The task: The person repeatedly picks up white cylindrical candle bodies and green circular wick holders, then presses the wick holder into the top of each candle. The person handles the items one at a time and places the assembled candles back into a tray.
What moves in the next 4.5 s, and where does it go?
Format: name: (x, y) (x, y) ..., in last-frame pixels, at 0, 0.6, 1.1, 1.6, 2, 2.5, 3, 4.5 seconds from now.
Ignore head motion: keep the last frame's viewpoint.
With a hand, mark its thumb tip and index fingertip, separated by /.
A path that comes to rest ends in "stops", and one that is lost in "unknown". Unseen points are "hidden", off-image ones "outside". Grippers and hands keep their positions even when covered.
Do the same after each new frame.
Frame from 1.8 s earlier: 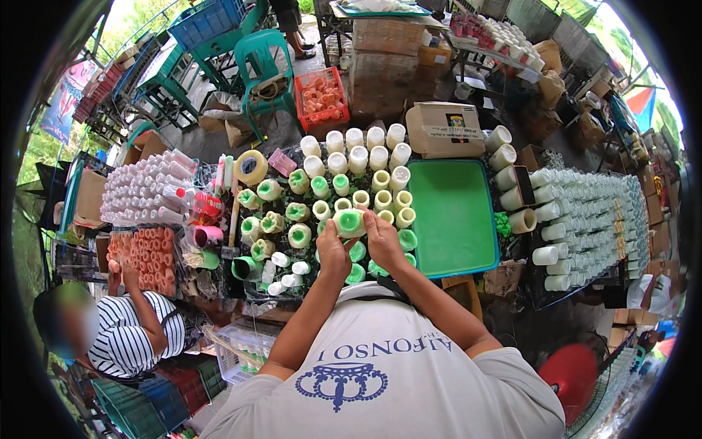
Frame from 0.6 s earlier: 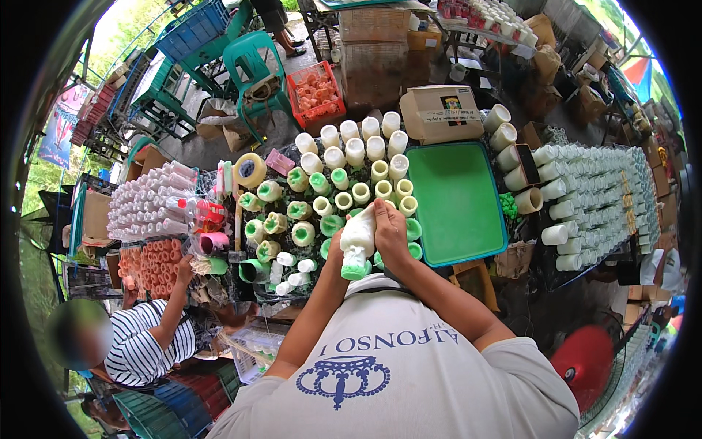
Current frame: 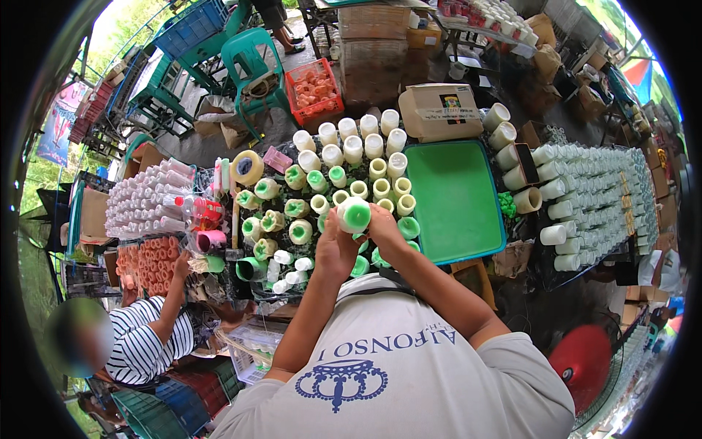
white figurine candle with green base: (355, 216) (355, 211) (345, 231) (331, 237) (353, 220) (372, 215) (357, 244) (355, 257)
cream rubber candle mold: (351, 213) (353, 215) (347, 209) (349, 216) (344, 208) (349, 214) (352, 218) (355, 229)
left hand: (324, 210)/(344, 202) (333, 212)/(342, 201) (323, 213)/(332, 208) (325, 218)/(341, 208) (328, 215)/(332, 201) (338, 213)/(335, 209) (323, 216)/(339, 210) (344, 221)/(359, 218)
right hand: (363, 201)/(350, 212) (370, 199)/(352, 199) (366, 205)/(365, 203) (369, 200)/(363, 204) (361, 204)/(352, 197) (368, 207)/(363, 209) (376, 204)/(357, 208) (368, 197)/(361, 218)

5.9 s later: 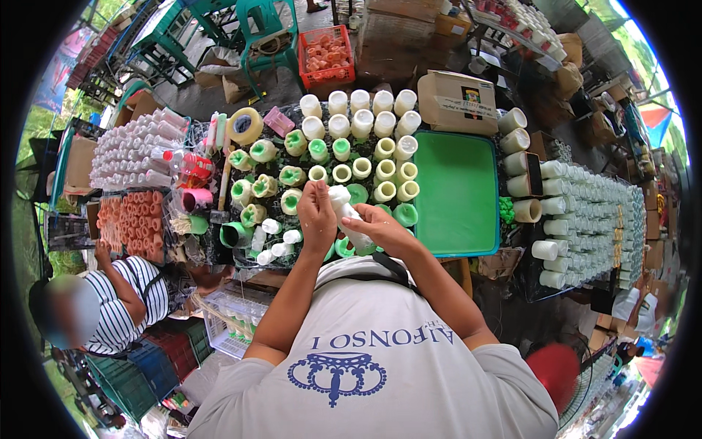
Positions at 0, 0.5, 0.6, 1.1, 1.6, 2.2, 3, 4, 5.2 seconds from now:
white figurine candle with green base: (355, 229) (357, 232) (357, 232) (370, 220) (488, 230) (481, 219) (494, 219) (491, 212) (373, 191)
cream rubber candle mold: (339, 199) (333, 200) (333, 200) (306, 198) (329, 199) (336, 212) (336, 211) (331, 216) (335, 258)
left hand: (319, 180)/(329, 195) (309, 180)/(325, 191) (307, 179)/(323, 190) (278, 181)/(296, 181) (311, 185)/(325, 185) (320, 194)/(338, 198) (319, 195)/(336, 196) (313, 200)/(330, 200) (344, 244)/(336, 200)
right hand: (345, 217)/(339, 221) (349, 218)/(339, 224) (350, 218)/(339, 224) (368, 204)/(356, 207) (483, 226)/(494, 224) (479, 219)/(489, 215) (494, 219)/(504, 217) (496, 212)/(504, 211) (393, 188)/(392, 177)

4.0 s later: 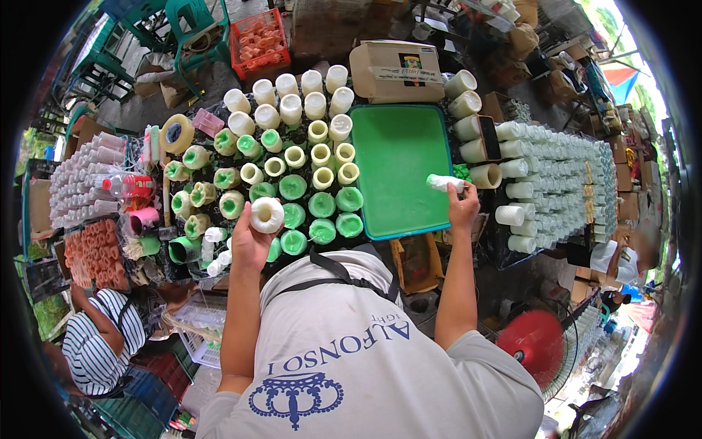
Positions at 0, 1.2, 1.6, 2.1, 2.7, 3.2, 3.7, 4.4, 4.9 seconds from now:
white figurine candle with green base: (444, 183) (300, 185) (266, 195) (238, 227) (224, 229) stops
cream rubber candle mold: (267, 215) (271, 264) (258, 266) (198, 276) (211, 289) (214, 284) (249, 249) (274, 226) (285, 227)
left hand: (245, 203)/(264, 198) (275, 249)/(261, 202) (243, 247)/(245, 211) (176, 276)/(187, 258) (197, 296)/(201, 280) (200, 290)/(205, 275) (228, 252)/(239, 238) (276, 236)/(268, 216) (289, 231)/(277, 220)
right hand: (450, 182)/(458, 180) (320, 179)/(319, 165) (281, 191)/(286, 174) (246, 231)/(238, 215) (231, 232)/(223, 219) (231, 229)/(227, 218) (256, 237)/(260, 241) (274, 233)/(274, 224) (289, 230)/(287, 224)

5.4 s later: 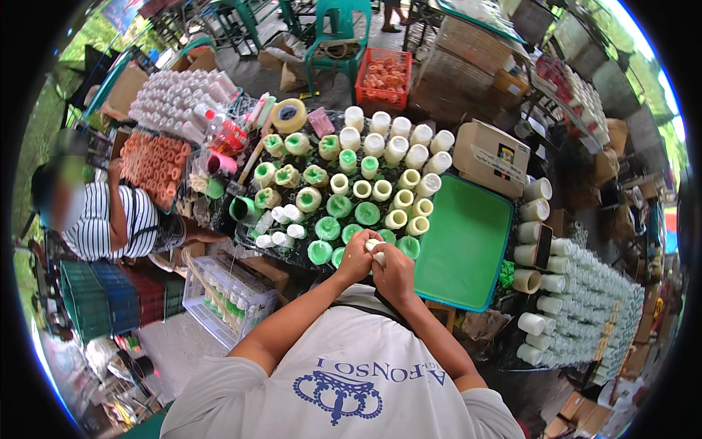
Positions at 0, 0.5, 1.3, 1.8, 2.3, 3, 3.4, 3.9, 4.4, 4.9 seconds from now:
cream rubber candle mold: (375, 250) (372, 254) (351, 250) (359, 240) (364, 233) (393, 163) stops
left hand: (377, 249)/(379, 240) (377, 249)/(382, 246) (356, 254)/(366, 256) (351, 243)/(369, 240) (368, 236)/(367, 224) (315, 250)/(320, 242) (306, 253)/(310, 247) (303, 245)/(310, 240) (292, 240)/(299, 234) (299, 231)/(308, 225)
right hand: (376, 260)/(377, 251) (378, 252)/(384, 240) (369, 237)/(368, 240) (382, 233)/(381, 237) (363, 258)/(360, 230) (398, 173)/(392, 160) (396, 170)/(392, 167) (397, 174)/(390, 167) (374, 169)/(371, 159) (376, 170)/(368, 159)

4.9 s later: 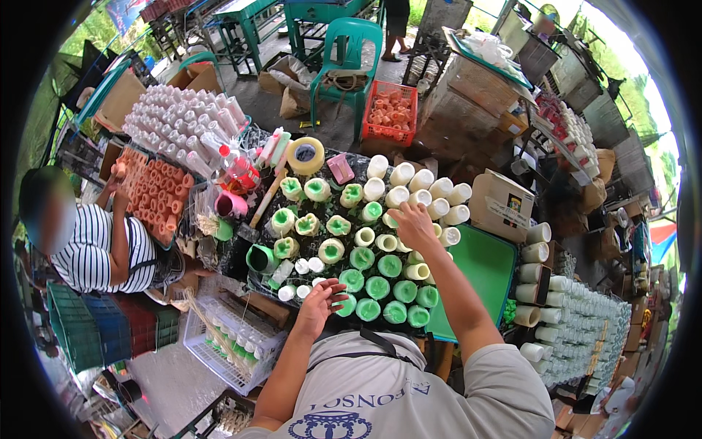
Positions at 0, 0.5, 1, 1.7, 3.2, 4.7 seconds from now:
cream mold with green-based candle inside: (393, 218) (386, 258) (403, 268) (406, 267) (397, 273) (393, 270)
left hand: (329, 289)/(335, 281) (366, 251)/(389, 255) (388, 259)/(410, 263) (403, 270)/(400, 257) (378, 266)/(393, 248) (369, 256)/(387, 246)
right hand: (400, 224)/(392, 213) (386, 277)/(397, 237) (420, 270)/(410, 251) (425, 263)/(405, 254) (414, 274)/(400, 261) (417, 271)/(406, 258)

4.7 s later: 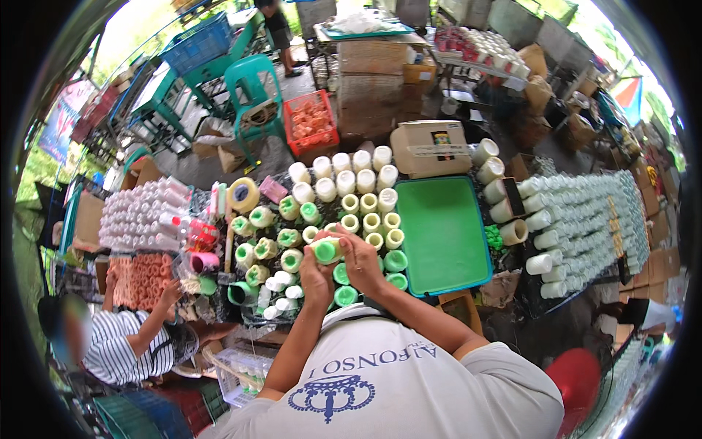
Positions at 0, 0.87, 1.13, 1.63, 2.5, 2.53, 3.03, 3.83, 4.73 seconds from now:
cream mold with green-based candle inside: (327, 250) (334, 255) (329, 257) (333, 266) (322, 253) (318, 247) (327, 251) stops
left hand: (304, 248)/(320, 234) (309, 252)/(323, 244) (306, 251)/(320, 245) (308, 251)/(324, 249) (304, 248)/(323, 234) (305, 248)/(322, 234) (312, 247)/(334, 237) (304, 252)/(322, 230) (306, 251)/(323, 232)
right hand: (341, 240)/(332, 234) (348, 243)/(342, 254) (346, 243)/(338, 249) (349, 245)/(339, 252) (339, 230)/(335, 229) (336, 235)/(331, 231) (338, 235)/(324, 225) (343, 242)/(331, 229) (342, 245)/(336, 227)

